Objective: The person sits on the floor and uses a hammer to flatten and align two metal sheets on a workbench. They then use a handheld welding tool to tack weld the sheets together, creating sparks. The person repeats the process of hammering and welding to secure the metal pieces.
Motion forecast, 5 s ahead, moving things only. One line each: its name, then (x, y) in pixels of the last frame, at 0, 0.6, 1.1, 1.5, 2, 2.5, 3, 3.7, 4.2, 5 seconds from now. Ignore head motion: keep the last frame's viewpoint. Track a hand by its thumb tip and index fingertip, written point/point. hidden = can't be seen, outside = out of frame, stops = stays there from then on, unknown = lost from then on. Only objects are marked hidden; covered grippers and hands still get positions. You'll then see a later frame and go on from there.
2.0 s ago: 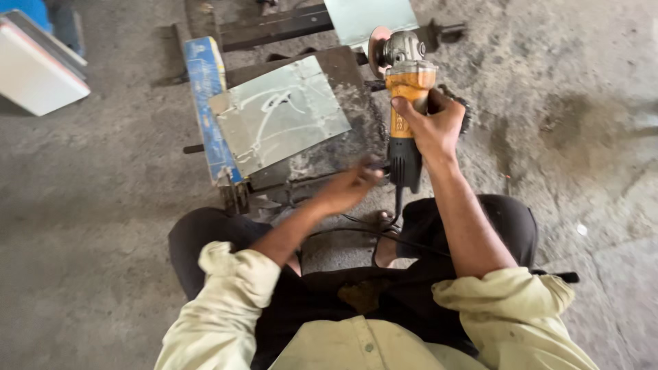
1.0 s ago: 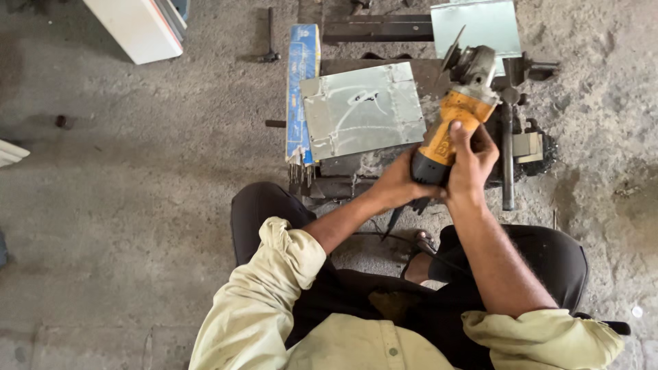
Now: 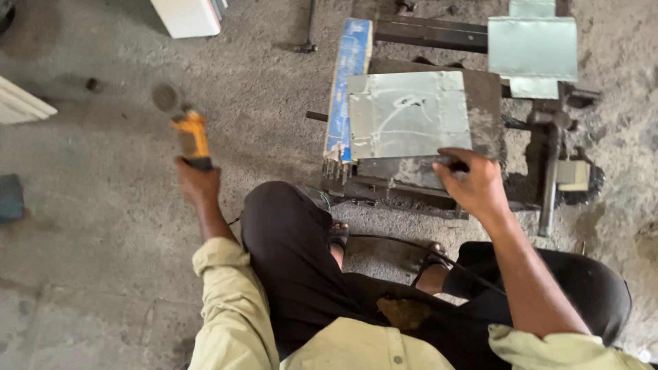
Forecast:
orange and black angle grinder: (191, 134) (248, 216) (237, 236) (243, 240) (218, 235) hidden hidden hidden hidden hidden
rectangular metal sheet with black marking: (409, 115) (409, 115) (409, 115) (415, 110) (368, 118) (593, 41) (624, 145) stops
metal sheet with two side tabs: (533, 48) (533, 48) (533, 48) (533, 48) (533, 48) (533, 48) (533, 48) (491, 9) outside (401, 105)
ball-peen hammer with steel handle: (551, 170) (551, 170) (551, 170) (551, 170) (551, 170) (551, 170) (551, 170) (551, 170) (551, 170) (536, 130)
left hand: (215, 170)/(186, 159) (264, 233)/(241, 229) (254, 250)/(228, 248) (247, 251)/(225, 250) (235, 233)/(218, 231) unknown
right hand: (437, 167)/(441, 153) (468, 179)/(472, 171) (437, 165)/(440, 154) (409, 107)/(414, 57) (380, 98)/(391, 52) outside (506, 163)/(502, 151) (523, 140)/(526, 117) (531, 149)/(533, 141) (521, 165)/(534, 166)

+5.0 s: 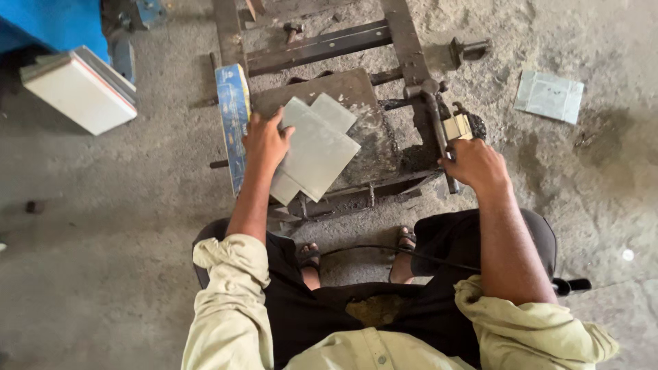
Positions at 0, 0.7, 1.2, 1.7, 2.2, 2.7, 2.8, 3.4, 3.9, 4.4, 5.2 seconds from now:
metal sheet with two side tabs: (311, 148) (297, 147) (294, 147) (274, 139) (285, 140) (293, 139) (292, 138) (294, 137) (292, 137) stops
ball-peen hammer with steel handle: (439, 128) (433, 131) (431, 98) (376, 164) (350, 162) (352, 164) (349, 164) (367, 148) (359, 167) (352, 178) (370, 156)
left hand: (294, 133)/(281, 109) (322, 183)/(297, 128) (291, 196)/(263, 140) (297, 168)/(278, 120) (275, 158)/(231, 134) (278, 154)/(234, 122) (280, 155)/(240, 124) (280, 152)/(243, 124) (280, 152)/(243, 123) (278, 152)/(242, 124) (274, 153)/(244, 117)
right hand: (440, 164)/(452, 159) (434, 159)/(450, 151) (430, 138)/(431, 128) (386, 157)/(387, 129) (355, 159)/(357, 133) (357, 157)/(361, 132) (357, 157)/(360, 132) (377, 147)/(379, 126) (367, 162)/(374, 136) (362, 170)/(369, 144) (374, 148)/(382, 121)

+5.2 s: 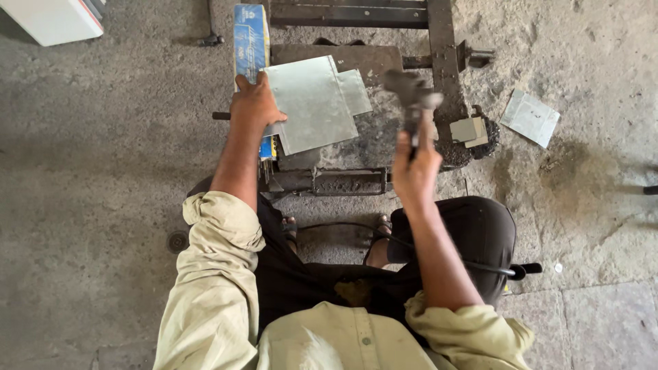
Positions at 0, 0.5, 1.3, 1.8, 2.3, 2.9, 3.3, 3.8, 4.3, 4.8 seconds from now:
metal sheet with two side tabs: (308, 105) (308, 104) (323, 128) (325, 133) (326, 130) (327, 131) (330, 130) (326, 130) (325, 130) (333, 131)
ball-peen hammer with steel handle: (412, 139) (396, 138) (409, 142) (401, 148) (404, 129) (406, 110) (397, 114) (405, 128) (422, 133) (425, 173)
left hand: (285, 120)/(258, 74) (286, 120)/(262, 75) (291, 137)/(281, 88) (358, 159)/(356, 116) (356, 157)/(354, 114) (356, 158)/(353, 117) (358, 158)/(353, 121) (357, 159)/(352, 119) (356, 158)/(354, 116) (358, 150)/(337, 91)
right hand: (404, 133)/(417, 109) (392, 133)/(398, 114) (403, 144)/(415, 119) (396, 145)/(407, 124) (400, 132)/(410, 106) (401, 109)/(415, 84) (399, 114)/(402, 91) (396, 125)/(406, 101) (416, 134)/(427, 109) (418, 171)/(432, 149)

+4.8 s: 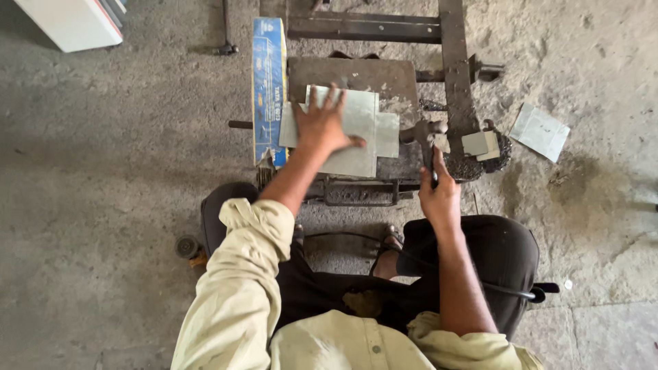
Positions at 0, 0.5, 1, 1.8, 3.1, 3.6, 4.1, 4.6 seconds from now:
metal sheet with two side tabs: (339, 131) (346, 152) (328, 114) (359, 106) (364, 102) (362, 103) stops
ball-peen hammer with steel handle: (432, 173) (433, 166) (440, 166) (420, 159) (397, 185) (386, 184) (410, 172) (397, 173)
left hand: (365, 149)/(344, 91) (335, 128)/(311, 84) (298, 82)/(293, 87) (334, 141)/(301, 92) (354, 88)/(314, 86) (351, 95)/(315, 73) (357, 98)/(338, 75) (357, 101)/(339, 77)
right hand: (425, 171)/(438, 148) (426, 163)/(439, 139) (436, 159)/(446, 139) (413, 157)/(426, 130) (389, 187)/(398, 157) (381, 186)/(386, 157) (401, 176)/(415, 149) (390, 174)/(402, 147)

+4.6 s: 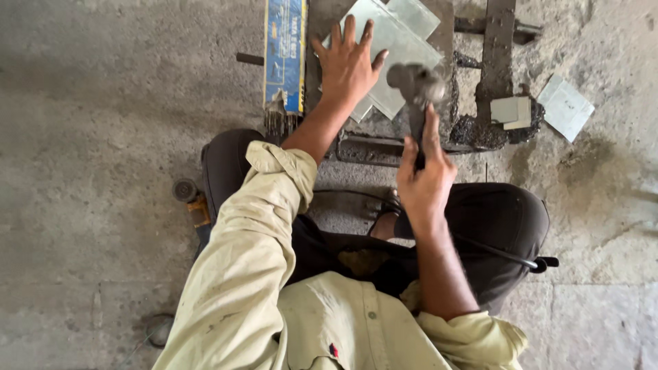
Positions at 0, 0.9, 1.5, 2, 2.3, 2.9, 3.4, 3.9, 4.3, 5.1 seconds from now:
metal sheet with two side tabs: (383, 57) (379, 57) (378, 59) (381, 57) (381, 56) (380, 60) (380, 59) (374, 63) (374, 58) (353, 57)
ball-peen hammer with steel handle: (418, 139) (412, 137) (415, 155) (434, 147) (410, 139) (401, 151) (394, 152) (426, 152) (436, 145) (438, 142)
left hand: (382, 52)/(366, 20) (383, 53)/(365, 25) (382, 57)/(364, 28) (383, 53)/(365, 25) (384, 56)/(366, 27) (384, 55)/(367, 26) (383, 55)/(366, 26) (382, 74)/(390, 44) (381, 55)/(364, 19) (362, 25)/outside
right hand: (409, 139)/(430, 109) (410, 142)/(424, 116) (413, 155)/(429, 129) (426, 147)/(443, 124) (406, 141)/(420, 114) (398, 155)/(409, 130) (388, 155)/(399, 130) (419, 149)/(433, 128) (426, 152)/(448, 123) (426, 151)/(451, 130)

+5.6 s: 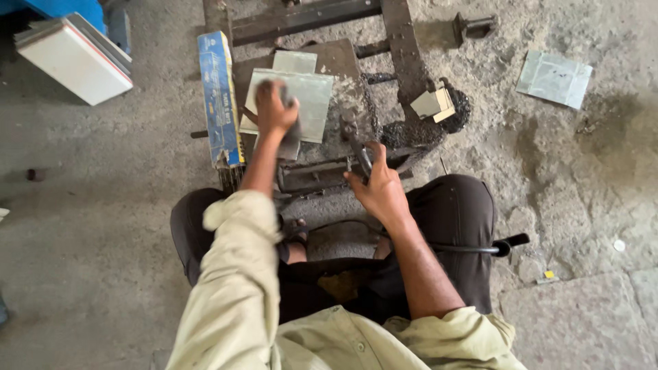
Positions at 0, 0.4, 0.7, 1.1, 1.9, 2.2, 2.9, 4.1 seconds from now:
metal sheet with two side tabs: (288, 105) (288, 111) (298, 96) (304, 87) (291, 98) (282, 119) stops
ball-peen hammer with steel handle: (364, 162) (371, 160) (369, 160) (359, 158) (356, 157) (355, 158) (355, 157) (346, 158)
left hand: (294, 107)/(280, 88) (292, 168)/(291, 143) (322, 143)/(318, 132) (292, 109)/(285, 82) (281, 126)/(234, 96) (260, 141)/(223, 130) (266, 129)/(209, 98) (264, 128)/(212, 103)
right hand: (347, 174)/(370, 143) (352, 171)/(376, 143) (354, 169)/(377, 144) (353, 169)/(366, 144) (349, 163)/(360, 145) (349, 162)/(359, 144) (349, 161)/(359, 149) (345, 163)/(351, 146)

